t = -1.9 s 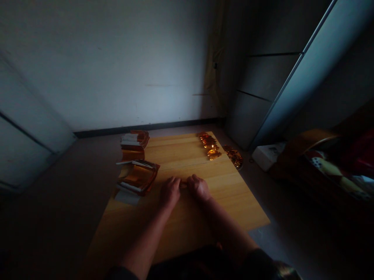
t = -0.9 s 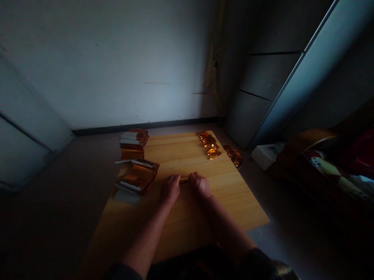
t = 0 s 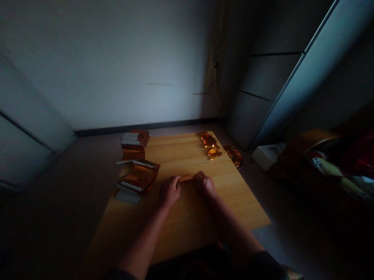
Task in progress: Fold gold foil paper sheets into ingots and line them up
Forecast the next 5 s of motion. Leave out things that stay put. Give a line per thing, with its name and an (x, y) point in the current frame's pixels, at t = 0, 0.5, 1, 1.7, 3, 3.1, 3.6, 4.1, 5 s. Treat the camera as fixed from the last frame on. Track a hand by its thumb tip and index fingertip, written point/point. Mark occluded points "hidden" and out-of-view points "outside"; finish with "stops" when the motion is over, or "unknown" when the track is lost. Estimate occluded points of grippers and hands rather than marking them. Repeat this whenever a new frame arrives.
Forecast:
folded gold foil strip: (186, 179) (186, 178) (219, 162) (215, 157) stops
left hand: (177, 184)/(181, 178) (177, 184)/(181, 178) (179, 186)/(181, 178) (178, 187)/(180, 180) (152, 181)/(146, 177) (150, 182)/(146, 180) (149, 181)/(148, 183) (150, 181)/(149, 177) (146, 174)/(146, 179)
right hand: (195, 179)/(194, 182) (195, 177)/(194, 180) (226, 162)/(224, 164) (221, 159)/(221, 160) (188, 174)/(188, 178) stops

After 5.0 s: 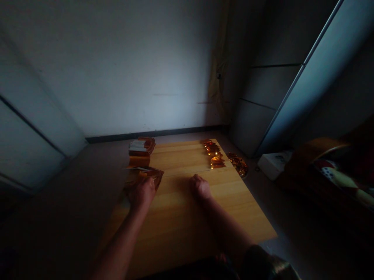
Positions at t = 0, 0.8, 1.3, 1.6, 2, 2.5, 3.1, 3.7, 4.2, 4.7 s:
gold foil sheet with white back: (146, 180) (182, 188) (183, 190) (191, 170) (194, 184) (188, 188) (187, 193) (188, 187) stops
left hand: (151, 180)/(151, 185) (175, 191)/(178, 190) (166, 194)/(173, 183) (178, 193)/(184, 181) (185, 197)/(191, 186) (180, 197)/(189, 192) (176, 204)/(187, 200) (179, 190)/(181, 188) (180, 188)/(180, 178) (180, 188)/(179, 179)
right hand: (192, 181)/(192, 184) (188, 189)/(188, 187) (194, 192)/(194, 192) (198, 178)/(197, 180) (189, 191)/(189, 194) (195, 206)/(197, 201) (192, 204)/(191, 203) (194, 185)/(193, 186) (192, 180)/(192, 181) (195, 180)/(194, 177)

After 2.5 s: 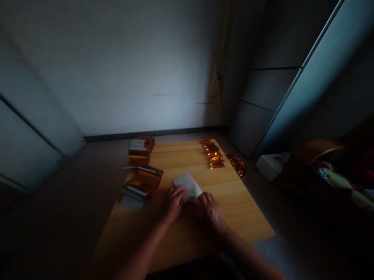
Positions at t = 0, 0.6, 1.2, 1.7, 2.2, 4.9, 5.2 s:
left hand: (179, 197)/(188, 192) (175, 204)/(186, 200) (178, 189)/(180, 187) (179, 188)/(179, 178) (179, 188)/(179, 179) (175, 188)/(177, 185) (178, 188)/(180, 189)
right hand: (194, 206)/(196, 201) (191, 203)/(190, 203) (193, 185)/(193, 186) (191, 180)/(191, 181) (194, 180)/(194, 177) (189, 181)/(190, 181) (190, 182)/(191, 182)

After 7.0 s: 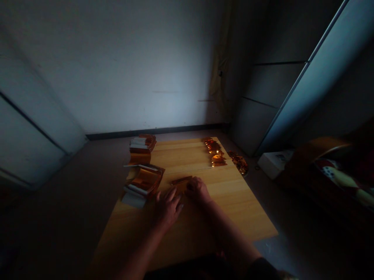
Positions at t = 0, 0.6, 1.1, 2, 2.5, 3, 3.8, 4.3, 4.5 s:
left hand: (179, 203)/(183, 194) (179, 203)/(181, 198) (176, 203)/(178, 200) (180, 196)/(180, 189) (180, 197)/(181, 190) (179, 198)/(181, 192) (178, 188)/(176, 180) (179, 182)/(179, 182) (178, 182)/(180, 182)
right hand: (187, 190)/(187, 188) (187, 188)/(188, 187) (192, 187)/(189, 188) (192, 186)/(187, 179) (191, 189)/(188, 177) (188, 187)/(186, 184) (187, 184)/(186, 185) (190, 181)/(189, 175) (191, 181)/(191, 172)

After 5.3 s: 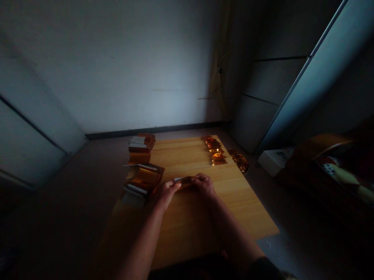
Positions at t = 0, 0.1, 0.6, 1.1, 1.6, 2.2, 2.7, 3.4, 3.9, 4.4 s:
left hand: (181, 183)/(183, 182) (181, 183)/(183, 182) (178, 185)/(179, 172) (181, 186)/(186, 183) (179, 189)/(186, 183) (181, 189)/(185, 183) (180, 189)/(185, 182) (179, 193)/(185, 183) (178, 191)/(182, 180) (179, 179)/(175, 170)
right hand: (192, 179)/(195, 182) (192, 179)/(194, 182) (191, 179)/(192, 181) (191, 179)/(192, 181) (191, 183)/(189, 181) (192, 196)/(192, 197) (192, 195)/(189, 191) (193, 187)/(192, 177) (193, 182)/(190, 178) (195, 179)/(194, 178)

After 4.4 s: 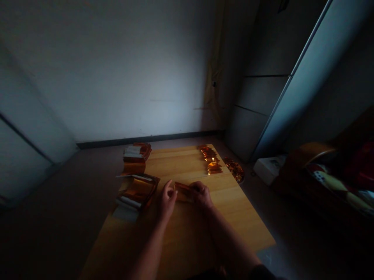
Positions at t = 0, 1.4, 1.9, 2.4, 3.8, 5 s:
left hand: (175, 190)/(171, 180) (175, 197)/(174, 180) (178, 193)/(175, 181) (177, 192)/(177, 185) (177, 197)/(181, 196) (178, 192)/(179, 189)
right hand: (191, 190)/(191, 188) (188, 193)/(185, 188) (187, 195)/(183, 191) (185, 194)/(183, 185) (191, 194)/(188, 192) (193, 187)/(191, 186)

